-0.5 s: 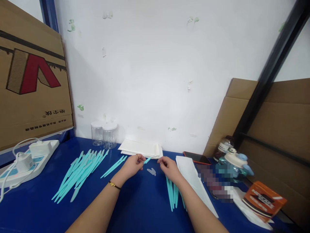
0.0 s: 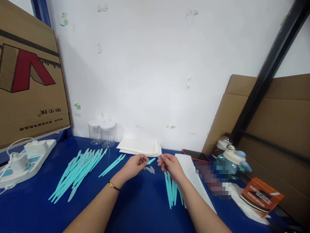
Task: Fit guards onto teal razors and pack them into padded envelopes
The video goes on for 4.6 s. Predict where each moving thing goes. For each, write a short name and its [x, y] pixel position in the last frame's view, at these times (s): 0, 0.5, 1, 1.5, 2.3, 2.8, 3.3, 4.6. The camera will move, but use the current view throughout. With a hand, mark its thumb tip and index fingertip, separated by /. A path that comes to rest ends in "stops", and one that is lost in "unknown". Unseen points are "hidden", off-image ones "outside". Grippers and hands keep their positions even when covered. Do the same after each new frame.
teal razor: [145, 165] [148, 165] [147, 167] [166, 179] hidden hidden hidden hidden
teal razor: [114, 166] [114, 166] [114, 166] [115, 165] [130, 163] [140, 169] [141, 169] hidden
teal razor: [110, 166] [110, 166] [110, 166] [110, 166] [110, 166] [110, 166] [110, 166] [133, 165]
clear razor guard: [159, 158] [157, 159] [154, 162] hidden hidden hidden hidden hidden
clear razor guard: [152, 170] [152, 170] [152, 170] [152, 170] [154, 168] [155, 158] [153, 159] hidden
left hand: [147, 162]/[148, 162] [149, 163]/[149, 159] [151, 163]/[150, 157] [120, 161]/[117, 158] [138, 160]/[136, 159] [149, 169]/[146, 167] [150, 170]/[147, 168] [138, 163]/[136, 162]
right hand: [162, 154]/[159, 158] [160, 155]/[157, 157] [157, 157]/[153, 160] [163, 162]/[163, 165] [158, 168]/[156, 168] [156, 158]/[157, 158] [153, 161]/[154, 161] [154, 174]/[151, 173]

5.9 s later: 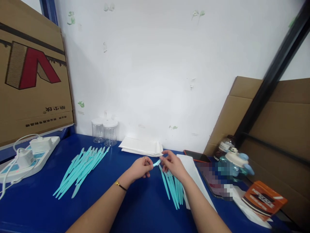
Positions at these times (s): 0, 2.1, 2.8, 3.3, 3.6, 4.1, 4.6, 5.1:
bunch of teal razors: [173, 186] [176, 159] [174, 161] [179, 160] [167, 162] [165, 157] [187, 160] [183, 164]
right hand: [163, 157]/[163, 156] [171, 160]/[170, 160] [168, 157]/[167, 164] [169, 157]/[173, 164] [156, 169]/[158, 166] [177, 156]/[163, 152] [183, 150]/[180, 156] [177, 152]/[176, 153]

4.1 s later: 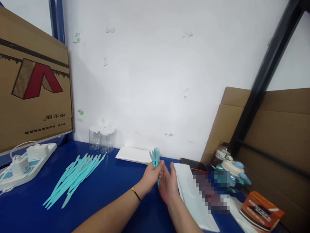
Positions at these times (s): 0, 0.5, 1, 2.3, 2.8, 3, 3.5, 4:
bunch of teal razors: [156, 166] [178, 169] [174, 173] [166, 179] [164, 174] [163, 172] [166, 174] [172, 167]
white padded envelope: [136, 155] [136, 155] [141, 154] [142, 165] [114, 185] [111, 199] [119, 199] [150, 209]
right hand: [170, 164]/[158, 160] [176, 158]/[174, 164] [171, 160]/[170, 161] [159, 169]/[163, 173] unknown

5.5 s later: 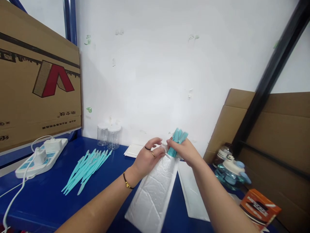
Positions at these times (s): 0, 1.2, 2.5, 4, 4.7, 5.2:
bunch of teal razors: [175, 146] [166, 150] hidden hidden hidden hidden
white padded envelope: [155, 191] [157, 190] [154, 170] [201, 195] [194, 189] [194, 189]
left hand: [162, 155]/[163, 150] [164, 170]/[164, 162] [154, 153]/[156, 154] [164, 174]/[165, 172] [106, 159]/[97, 153] unknown
right hand: [168, 141]/[169, 147] [166, 143]/[163, 145] [166, 149]/[161, 144] [194, 155]/[193, 158] [178, 159]/[176, 156] [168, 169]/[166, 165]

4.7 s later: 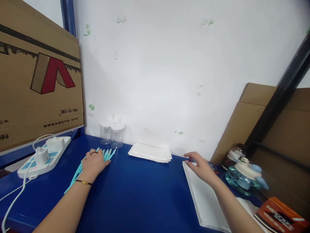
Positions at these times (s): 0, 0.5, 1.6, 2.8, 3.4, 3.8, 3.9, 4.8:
bunch of teal razors: [99, 163] hidden [144, 163] [157, 173] [158, 172] [160, 173] [162, 171] [167, 203]
teal razor: hidden hidden [130, 180] [115, 183] [115, 183] [115, 183] [115, 183] [124, 186]
teal razor: hidden hidden [125, 190] [127, 176] [127, 176] [127, 176] [127, 176] [131, 179]
teal razor: hidden hidden hidden [165, 219] [165, 219] [165, 219] [165, 219] outside
right hand: [187, 161]/[184, 157] [177, 172]/[174, 168] [162, 161]/[159, 160] [163, 161]/[165, 164] [156, 163]/[158, 168] [157, 163]/[160, 169] [160, 162]/[161, 168] [166, 222]/[171, 214]

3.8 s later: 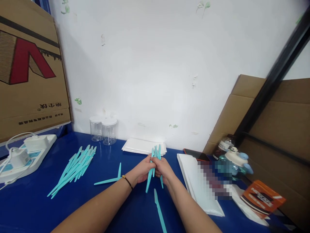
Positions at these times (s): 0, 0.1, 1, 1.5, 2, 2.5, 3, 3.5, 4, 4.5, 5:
bunch of teal razors: [155, 166] [156, 165] [164, 203] [159, 192] [151, 181] [166, 164] [168, 164] [158, 173] [119, 167] stops
teal razor: [107, 181] [107, 181] [117, 183] [130, 178] hidden hidden hidden hidden hidden hidden hidden
teal razor: [120, 172] [120, 172] [124, 176] [127, 178] hidden hidden hidden hidden hidden hidden hidden
teal razor: [160, 210] [160, 210] [163, 225] hidden hidden hidden hidden hidden hidden hidden hidden
teal razor: hidden hidden hidden hidden hidden hidden hidden hidden hidden [125, 169] [133, 168]
clear razor guard: hidden hidden hidden hidden hidden hidden hidden hidden hidden [134, 162] [143, 163]
left hand: [161, 166]/[161, 154] [159, 162]/[159, 153] [122, 176]/[121, 174] [135, 173]/[132, 175] unknown
right hand: [151, 157]/[154, 163] [154, 156]/[155, 161] [161, 214]/[166, 206] [162, 191]/[160, 190] [155, 178]/[151, 174] [159, 158]/[157, 154] [161, 158]/[157, 159] [148, 170]/[146, 165] [152, 172]/[151, 166] [153, 172]/[152, 166] [155, 168]/[153, 165]

